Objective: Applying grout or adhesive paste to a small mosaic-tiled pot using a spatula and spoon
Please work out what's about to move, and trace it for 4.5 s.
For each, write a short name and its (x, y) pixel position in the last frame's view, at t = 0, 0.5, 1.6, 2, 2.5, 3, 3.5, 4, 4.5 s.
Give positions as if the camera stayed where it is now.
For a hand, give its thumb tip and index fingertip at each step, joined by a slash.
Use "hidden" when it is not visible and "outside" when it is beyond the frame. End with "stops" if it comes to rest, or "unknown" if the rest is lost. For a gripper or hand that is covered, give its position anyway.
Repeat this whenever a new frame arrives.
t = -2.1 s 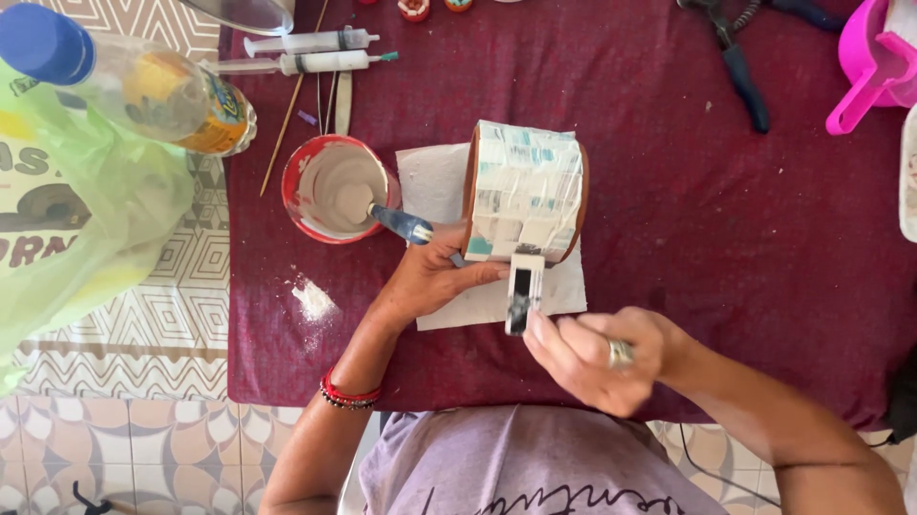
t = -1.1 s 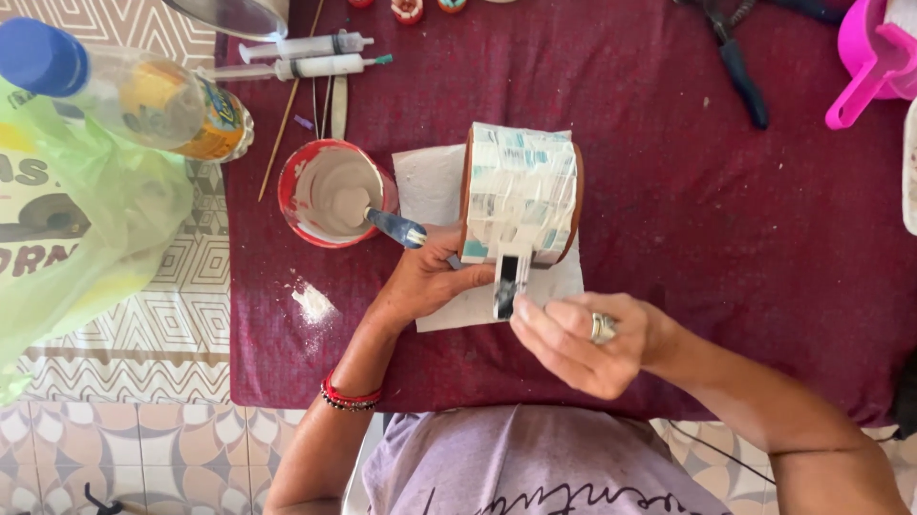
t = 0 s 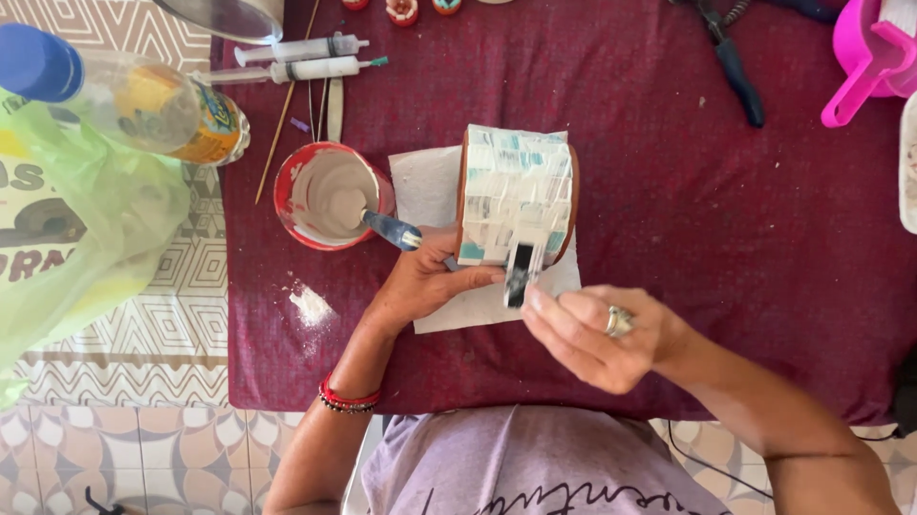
small blue card spatula: (523, 270) (490, 249) (640, 197) (605, 208) (594, 217) stops
red and white paste cup: (332, 196) (332, 196) (332, 196) (332, 196) (332, 196) (347, 250) (367, 269) stops
blue-handled spoon: (375, 222) (375, 222) (375, 222) (375, 222) (375, 222) (428, 267) (460, 329) (474, 314) (502, 280)
left hand: (504, 283)/(507, 258) (491, 276)/(483, 272) (489, 287)/(468, 231) (437, 309)/(421, 290) (407, 241)/(232, 235) (389, 244)/(233, 260) (373, 287)/(321, 269) (380, 314)/(359, 274) (391, 299)/(335, 267)
right hand: (538, 311)/(518, 310) (503, 302)/(494, 303) (682, 200)/(699, 199) (634, 199)/(639, 199) (618, 196)/(631, 202) (427, 334)/(441, 263) (479, 372)/(474, 342) (517, 334)/(502, 314) (577, 289)/(553, 289)

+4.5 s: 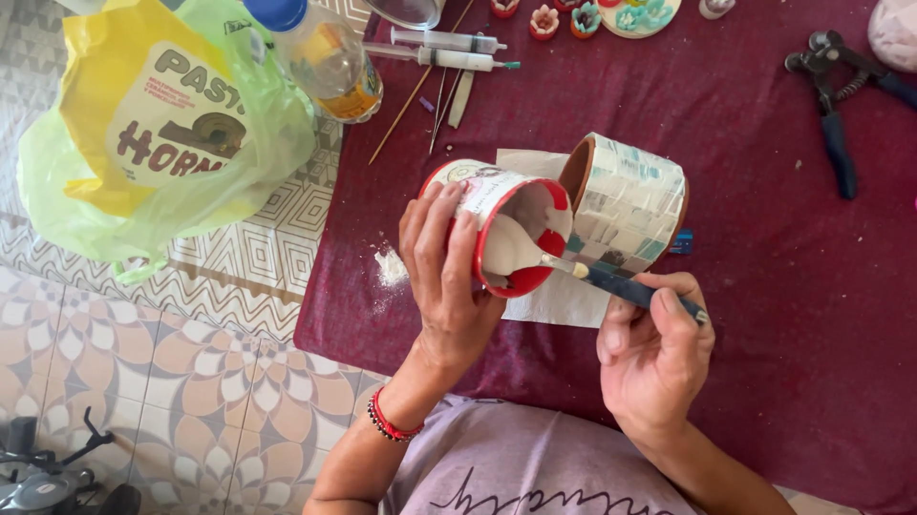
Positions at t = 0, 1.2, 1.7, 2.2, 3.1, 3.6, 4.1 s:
mosaic-tiled terracotta pot: (625, 202) (618, 208) (628, 188) (649, 176) (623, 188) stops
red and white paste cup: (499, 226) (448, 187) stops
blue-handled spoon: (590, 275) (759, 233) (742, 218) (814, 152) (769, 170) (764, 167) (775, 161)
left hand: (505, 260)/(469, 218) (552, 263)/(576, 230) (590, 253)/(602, 230) (616, 240)/(635, 193) (594, 239)/(601, 214) (595, 239)/(605, 210) (592, 237)/(602, 206)
right hand: (665, 295)/(642, 291) (871, 273)/(825, 280) (855, 255)/(812, 249) outside/(910, 161) (910, 147)/(852, 159) (894, 148)/(847, 157) (915, 149)/(860, 154)

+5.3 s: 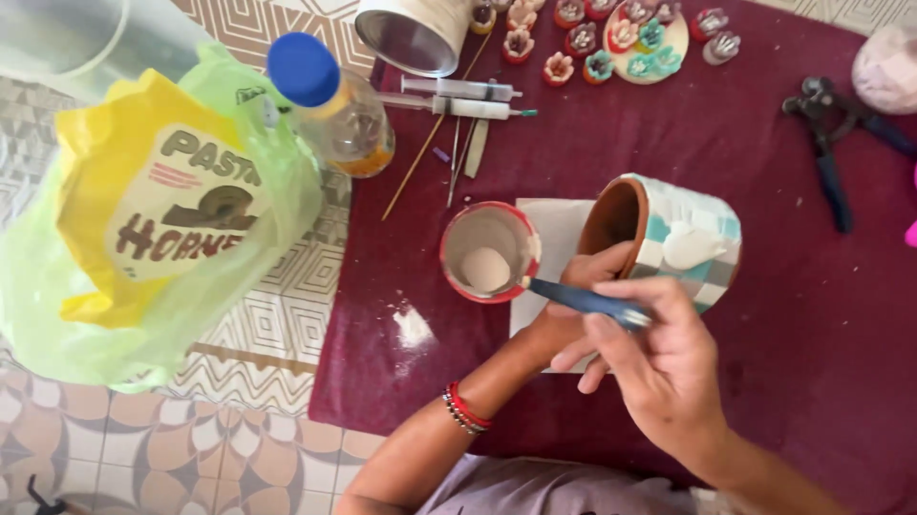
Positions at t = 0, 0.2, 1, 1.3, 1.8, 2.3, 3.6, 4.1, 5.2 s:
small blue card spatula: hidden hidden (713, 274) (784, 234) (758, 243) (715, 250) (677, 274) (712, 256) (747, 274)
blue-handled spoon: (552, 292) (529, 289) (540, 268) stops
left hand: (643, 286)/(631, 293) (637, 294)/(623, 283) (646, 305)/(652, 259) (645, 301)/(648, 256) (650, 298)/(653, 278) (661, 300)/(658, 286) (650, 305)/(642, 295) (656, 305)/(655, 291) (659, 300)/(660, 281)
right hand: (597, 323)/(604, 298) (563, 352)/(582, 289) (694, 287)/(704, 259) (777, 241)/(794, 234) (764, 242)/(765, 235) (719, 274)/(722, 263) (688, 295)/(687, 289) (709, 275)/(718, 273) (765, 290)/(763, 284)

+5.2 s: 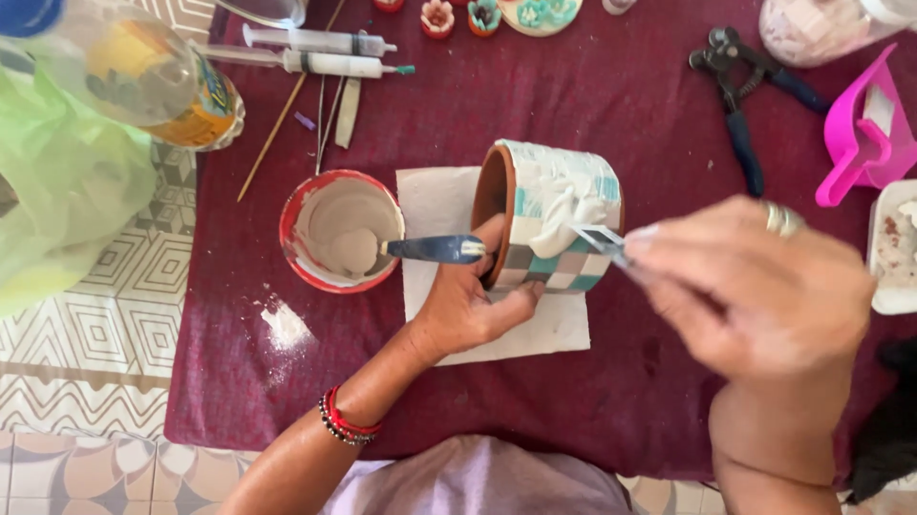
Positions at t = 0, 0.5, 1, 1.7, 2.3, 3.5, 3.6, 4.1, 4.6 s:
mosaic-tiled terracotta pot: (549, 216) (549, 221) (558, 232) (558, 229) (559, 231) (565, 237) stops
small blue card spatula: (608, 243) (596, 244) (574, 249) (581, 224) (584, 222) (590, 217) (591, 207) (589, 202) (629, 172)
left hand: (541, 280)/(540, 259) (541, 284)/(551, 253) (554, 304)/(538, 300) (551, 299)/(543, 291) (554, 301)/(530, 300) (558, 309)/(537, 308) (558, 310)/(534, 308) (559, 310)/(532, 311) (551, 306)/(545, 301)
right hand: (631, 262)/(629, 254) (599, 241)/(599, 223) (582, 224)/(583, 198) (597, 191)/(610, 172) (611, 191)/(631, 171) (602, 192)/(616, 169) (606, 179)/(617, 159) (608, 174)/(614, 157) (657, 136)/(661, 129)

